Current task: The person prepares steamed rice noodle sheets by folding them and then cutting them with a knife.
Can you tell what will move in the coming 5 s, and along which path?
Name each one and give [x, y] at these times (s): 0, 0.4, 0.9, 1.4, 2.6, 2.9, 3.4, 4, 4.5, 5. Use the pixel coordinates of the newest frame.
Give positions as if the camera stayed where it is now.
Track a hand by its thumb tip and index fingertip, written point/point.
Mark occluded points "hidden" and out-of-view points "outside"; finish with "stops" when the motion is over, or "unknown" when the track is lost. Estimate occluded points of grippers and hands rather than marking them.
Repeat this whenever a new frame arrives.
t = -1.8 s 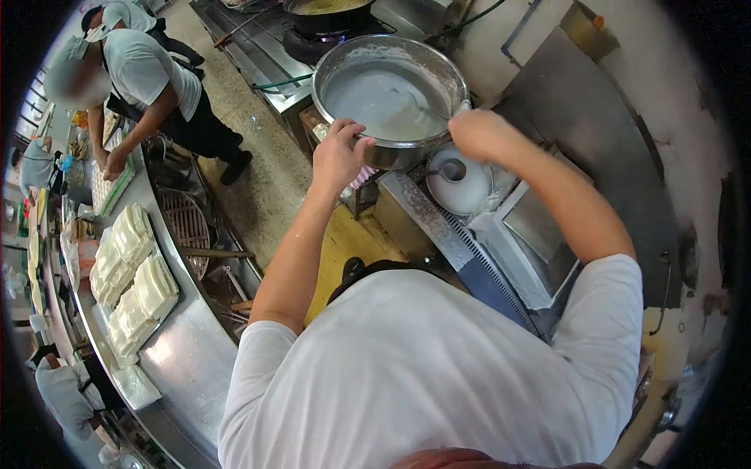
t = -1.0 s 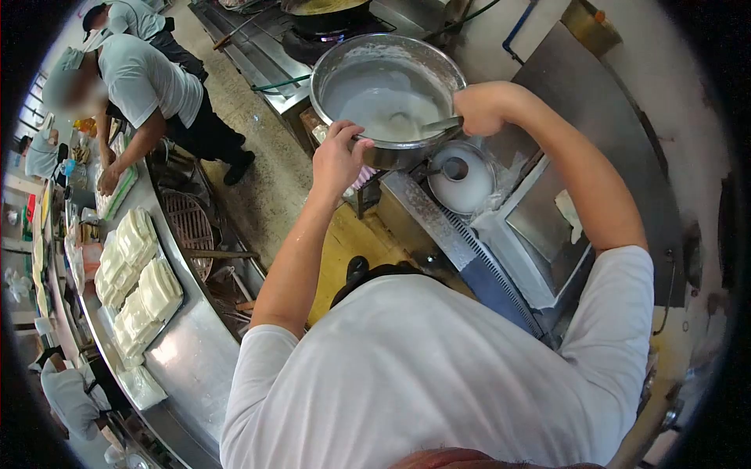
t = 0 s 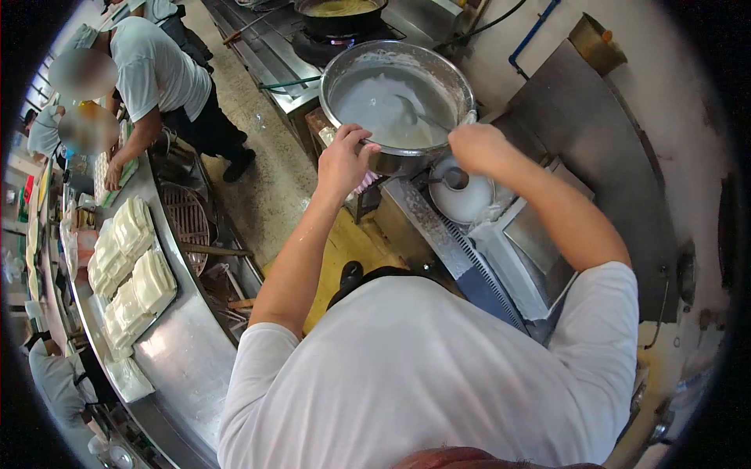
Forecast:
long-handled metal ladle: [429, 122] [410, 140] [421, 114] [438, 106] [457, 141] stops
steel steamer lid: [546, 234] [546, 234] [546, 234] [546, 234] [546, 234] [546, 234] [546, 234] [546, 234] [602, 269] [643, 362]
yellowish folded rag: [570, 224] [570, 224] [570, 224] [570, 224] [570, 224] [570, 224] [570, 224] [568, 218] [583, 221] [675, 248]
left hand: [377, 146]/[367, 137] [375, 146]/[368, 136] [378, 145]/[370, 136] [377, 146]/[369, 136] [440, 265]/[440, 262] [497, 285]/[494, 280] [490, 297]/[487, 292] [442, 313]/[437, 308] [389, 321]/[384, 314] [365, 325]/[362, 318]
right hand: [469, 151]/[464, 148] [451, 150]/[452, 152] [466, 178]/[460, 168] [467, 199]/[476, 176] [579, 320]/[579, 320] [576, 339]/[574, 342] [629, 324]/[629, 323] [576, 220]/[579, 221] [589, 227]/[592, 229] [688, 257]/[690, 252]

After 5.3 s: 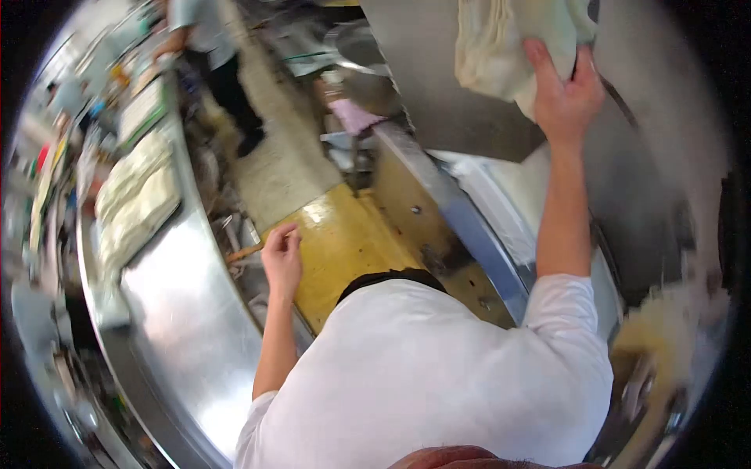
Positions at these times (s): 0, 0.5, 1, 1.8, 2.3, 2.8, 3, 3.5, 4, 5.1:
steel steamer lid: [481, 76] [194, 188] [189, 267] [183, 278] stops
yellowish folded rag: [516, 47] [174, 195] [166, 281] [160, 276] stops
left hand: [295, 233]/[294, 227] [228, 321]/[223, 317] [230, 364]/[227, 362] [212, 325]/[210, 323] [273, 287]/[273, 282] [393, 303]/[393, 297] [441, 302]/[442, 293] [491, 301]/[494, 285] [498, 300]/[495, 286] [506, 288]/[503, 273]
right hand: [532, 46]/[551, 50] [180, 186]/[183, 168] [162, 272]/[160, 263] [182, 232]/[177, 226] [356, 245]/[357, 236] [449, 301]/[453, 288] [478, 310]/[485, 295] [533, 348]/[546, 334] [584, 363]/[595, 362] [651, 287]/[663, 282]

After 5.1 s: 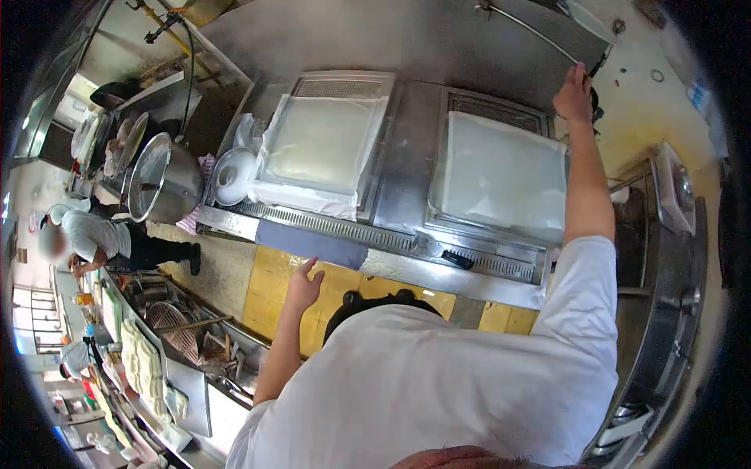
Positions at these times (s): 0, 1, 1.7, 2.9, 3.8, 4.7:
white steaming cloth: [317, 150] [317, 150] [316, 149] [166, 345] outside [254, 455]
steamed rice noodle sheet: [320, 144] [320, 144] [306, 150] [150, 371] outside [241, 462]
left hand: [322, 272]/[315, 259] [265, 115]/[264, 114] [264, 93]/[264, 92] [152, 427]/[152, 426] outside [282, 459]/[284, 461]
right hand: [560, 90]/[573, 68] [394, 100]/[401, 98] [389, 95]/[390, 94] [87, 276]/[85, 274] outside [204, 414]/[203, 416]

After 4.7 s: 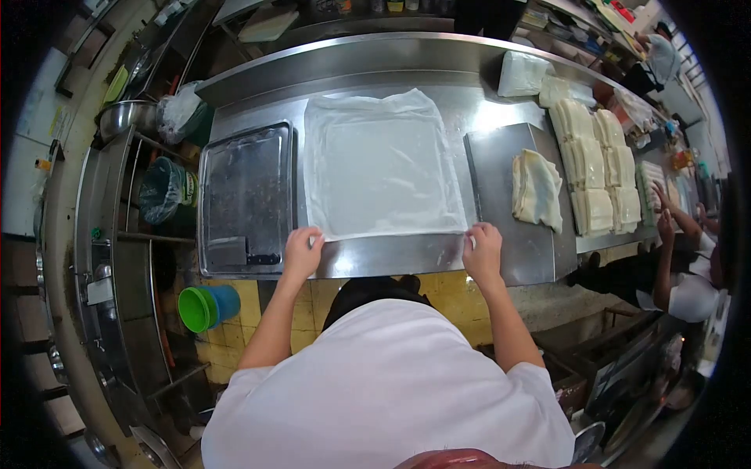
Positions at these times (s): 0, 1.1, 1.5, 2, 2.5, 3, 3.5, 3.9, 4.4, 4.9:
white steaming cloth: [381, 168] [378, 164] [380, 169] [380, 184] [374, 184] [364, 181] [363, 176] [377, 188] [392, 219] [396, 237]
steamed rice noodle sheet: [381, 174] [374, 155] stops
left hand: [320, 241]/[317, 236] [321, 137]/[314, 121] [313, 113]/[308, 110] [307, 171]/[309, 168] [320, 178]/[319, 166] [318, 177]/[314, 161] [313, 150]/[310, 148] [313, 190]/[310, 189] [350, 257]/[348, 240] [403, 301]/[415, 293]
right hand: [469, 238]/[471, 232] [440, 125]/[453, 114] [419, 101]/[418, 93] [438, 154]/[438, 150] [378, 131]/[378, 115] [324, 124]/[332, 87] [348, 149]/[352, 119] [442, 172]/[438, 165] [453, 273]/[452, 256] [450, 355]/[461, 348]

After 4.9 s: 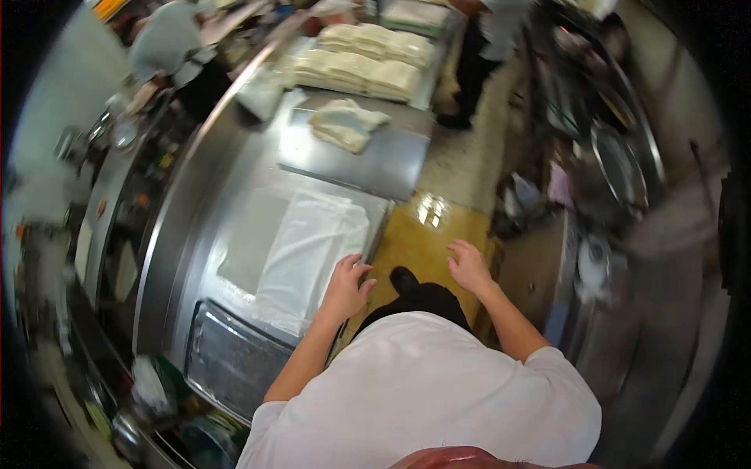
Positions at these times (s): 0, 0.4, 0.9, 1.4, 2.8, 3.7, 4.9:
white steaming cloth: hidden outside outside outside outside outside [632, 444]
left hand: [372, 281]/[369, 267] [427, 338]/[432, 326] [479, 396]/[487, 388] [517, 464]/[523, 460] [566, 458]/[569, 453] [584, 465]/[585, 464] unknown
right hand: [450, 259]/[450, 246] [485, 366]/[489, 356] [525, 450]/[530, 447] outside outside outside unknown

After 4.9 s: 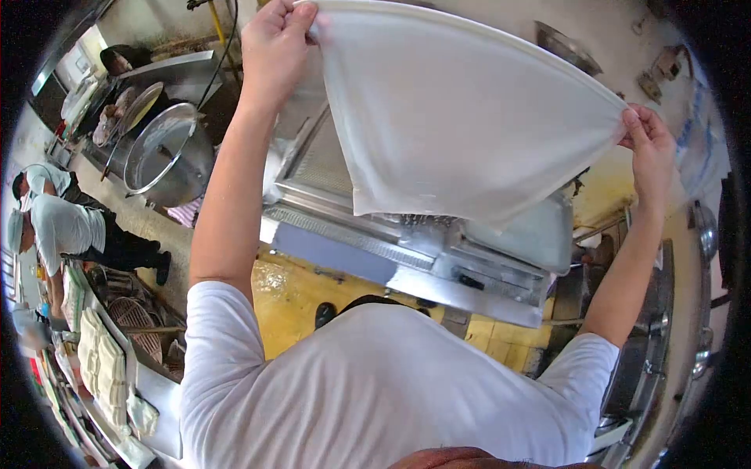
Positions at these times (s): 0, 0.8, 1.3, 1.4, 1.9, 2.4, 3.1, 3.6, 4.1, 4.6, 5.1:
white steaming cloth: [458, 117] [264, 123] [324, 185] [332, 192] [342, 167] [341, 152] [338, 143] [330, 134] [324, 123] stops
left hand: [309, 1]/[317, 1] [164, 59]/[172, 54] [272, 153]/[273, 153] [282, 161]/[283, 160] [300, 130]/[299, 129] [317, 103]/[316, 104] [318, 97]/[318, 93] [315, 110]/[323, 98] [317, 106]/[325, 99] [285, 182]/[294, 174] [285, 170]/[292, 163]
right hand: [628, 110]/[623, 107] [462, 62]/[468, 64] [410, 193]/[411, 194] [409, 198]/[411, 199] [412, 165]/[419, 167] [419, 138]/[428, 143] [400, 137]/[412, 133] [329, 105]/[335, 105] [288, 164]/[289, 164] [313, 181]/[316, 183] [443, 201]/[444, 201]

